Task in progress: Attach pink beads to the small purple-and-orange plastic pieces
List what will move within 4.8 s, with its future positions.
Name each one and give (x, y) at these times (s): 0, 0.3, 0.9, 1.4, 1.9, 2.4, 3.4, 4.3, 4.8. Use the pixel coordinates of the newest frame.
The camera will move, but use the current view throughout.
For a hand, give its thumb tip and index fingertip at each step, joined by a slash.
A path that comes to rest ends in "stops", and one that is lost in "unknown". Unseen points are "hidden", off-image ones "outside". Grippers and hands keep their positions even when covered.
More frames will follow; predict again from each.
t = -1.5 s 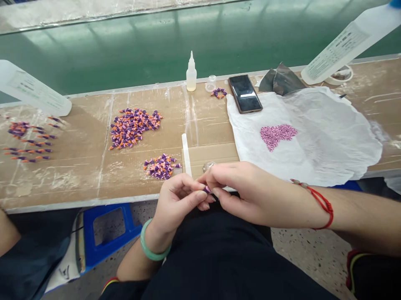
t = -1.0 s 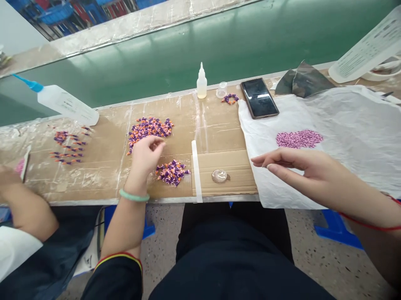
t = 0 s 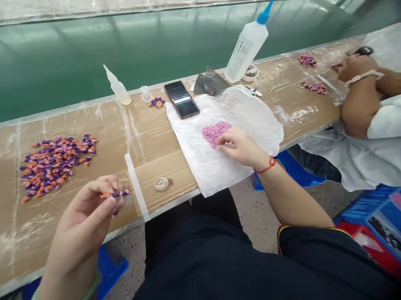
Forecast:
purple-and-orange plastic piece: (115, 194) (121, 215) hidden hidden (181, 215) (173, 216) (159, 218) (151, 222) (146, 225)
pink bead: hidden hidden hidden (183, 189) (181, 193) (179, 197) hidden (155, 211) hidden
left hand: (119, 196)/(108, 198) (127, 211)/(123, 213) (182, 200)/(182, 195) (183, 201)/(184, 192) (186, 203)/(183, 203) (182, 199)/(180, 203) (170, 209)/(169, 218) (155, 212)/(153, 222) (153, 219)/(155, 231)
right hand: (221, 146)/(220, 149) (218, 149)/(219, 152) (201, 172)/(206, 177) (187, 190)/(188, 198) (191, 191)/(180, 203) (182, 199)/(181, 203) (179, 206)/(182, 214) (163, 209)/(163, 220) (163, 215)/(166, 223)

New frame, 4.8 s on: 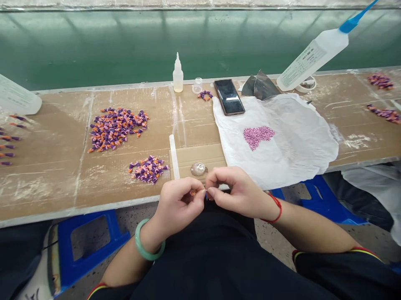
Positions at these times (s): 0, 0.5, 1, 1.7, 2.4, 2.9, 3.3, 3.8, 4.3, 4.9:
purple-and-orange plastic piece: (193, 193) (189, 191) (186, 189) (194, 190) (199, 191) (200, 191) (199, 190) (202, 189) (151, 160) hidden
left hand: (200, 190)/(200, 201) (190, 184)/(185, 190) (190, 190)/(187, 191) (196, 193)/(194, 189) (200, 195)/(196, 193) (202, 195)/(195, 192) (202, 195)/(195, 192) (205, 193)/(197, 191) (152, 158)/(151, 156) (138, 134)/(141, 136)
right hand: (210, 190)/(213, 197) (212, 177)/(218, 181) (208, 168)/(212, 171) (208, 189)/(211, 193) (206, 190)/(211, 197) (207, 193)/(210, 198) (206, 191)/(208, 198) (207, 189)/(211, 196) (237, 156)/(234, 163) (259, 151)/(254, 157)

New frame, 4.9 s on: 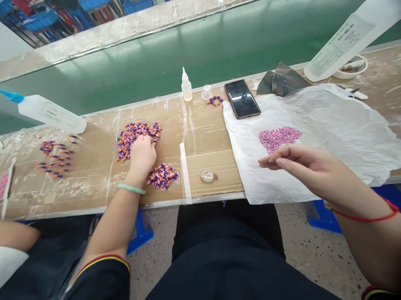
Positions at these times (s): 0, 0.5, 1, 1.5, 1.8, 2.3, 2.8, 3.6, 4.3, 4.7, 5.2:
purple-and-orange plastic piece: hidden (168, 147) (208, 199) (220, 205) (236, 194) (240, 194) (237, 195) (208, 193) (198, 193) (198, 192) (199, 199)
pink bead: hidden hidden hidden hidden hidden hidden (253, 193) (230, 189) hidden hidden (206, 197)
left hand: (153, 144)/(155, 146) (171, 149)/(163, 149) (219, 204)/(211, 206) (230, 210)/(223, 213) (244, 197)/(243, 202) (252, 197)/(251, 202) (251, 200)/(243, 204) (212, 194)/(208, 195) (202, 196)/(198, 195) (199, 195)/(197, 193) (200, 204)/(197, 199)
right hand: (272, 159)/(269, 165) (279, 161)/(272, 165) (278, 156)/(276, 159) (273, 156)/(272, 161) (269, 171)/(268, 178) (265, 195)/(256, 203) (256, 193)/(260, 202) (235, 188)/(240, 197) (215, 176)/(218, 181) (211, 184)/(218, 188) (206, 198)/(213, 204)

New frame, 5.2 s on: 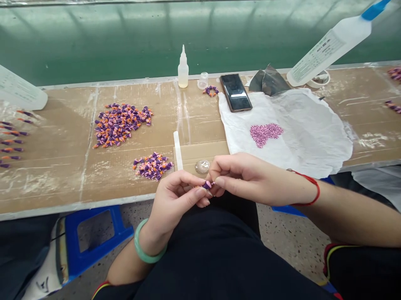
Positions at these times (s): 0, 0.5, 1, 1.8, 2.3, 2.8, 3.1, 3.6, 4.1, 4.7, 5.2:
purple-and-orange plastic piece: (206, 186) (207, 185) (208, 188) (211, 182) (151, 156) hidden hidden hidden hidden hidden hidden
purple-and-orange plastic piece: hidden hidden hidden hidden hidden (128, 140) (145, 138) (185, 172) (212, 198) stops
left hand: (208, 191)/(204, 186) (209, 192)/(203, 186) (211, 193)/(204, 189) (216, 188)/(205, 184) (149, 154)/(147, 154) (134, 140)/(135, 143) (147, 140)/(146, 140) (188, 171)/(183, 174) (216, 196)/(207, 200) (221, 194)/(209, 199) (220, 195)/(209, 200)
right hand: (213, 184)/(220, 190) (215, 186)/(221, 192) (218, 187)/(224, 196) (224, 177)/(225, 182) (261, 149)/(256, 156) (263, 150)/(259, 156) (266, 151)/(257, 156) (286, 144)/(283, 144) (267, 148)/(265, 149) (265, 148)/(266, 151) (262, 148)/(264, 151)

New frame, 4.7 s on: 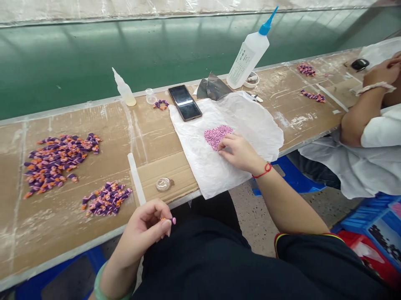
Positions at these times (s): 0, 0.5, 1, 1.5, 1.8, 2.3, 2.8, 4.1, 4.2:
purple-and-orange plastic piece: (170, 221) (171, 223) (193, 207) (183, 203) (183, 202) hidden hidden hidden hidden
pink bead: hidden hidden (204, 182) (200, 191) (197, 197) (192, 208) (192, 212) (183, 216) (182, 212)
left hand: (171, 219)/(168, 224) (171, 219)/(168, 225) (198, 206)/(194, 209) (195, 203)/(196, 209) (190, 204)/(192, 210) (190, 219)/(187, 226) (181, 211)/(184, 221) (178, 219)/(179, 228) (173, 218)/(173, 227)
right hand: (220, 151)/(221, 154) (218, 152)/(220, 155) (206, 177)/(208, 185) (201, 195)/(199, 208) (197, 196)/(197, 209) (189, 212)/(198, 217) (198, 212)/(200, 220) (188, 217)/(189, 222) (185, 212)/(188, 218)

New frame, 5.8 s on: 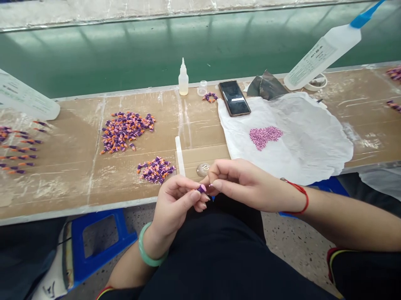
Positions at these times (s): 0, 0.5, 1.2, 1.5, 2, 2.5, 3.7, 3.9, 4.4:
purple-and-orange plastic piece: (200, 189) (209, 193) (214, 192) (214, 193) (209, 188) hidden hidden hidden hidden
purple-and-orange plastic piece: hidden hidden hidden hidden hidden (128, 150) (190, 175) (196, 184) (208, 191)
pink bead: (210, 185) (215, 192) hidden hidden hidden hidden hidden hidden hidden
left hand: (204, 194)/(197, 191) (212, 200)/(204, 195) (217, 198)/(209, 195) (217, 196)/(210, 194) (201, 190)/(210, 193) (132, 152)/(131, 156) (190, 173)/(186, 175) (197, 183)/(194, 184) (208, 186)/(205, 192)
right hand: (211, 186)/(216, 192) (216, 191)/(219, 198) (222, 191)/(220, 200) (221, 189)/(222, 200) (244, 173)/(235, 176) (256, 163)/(250, 166) (264, 151)/(264, 153) stops

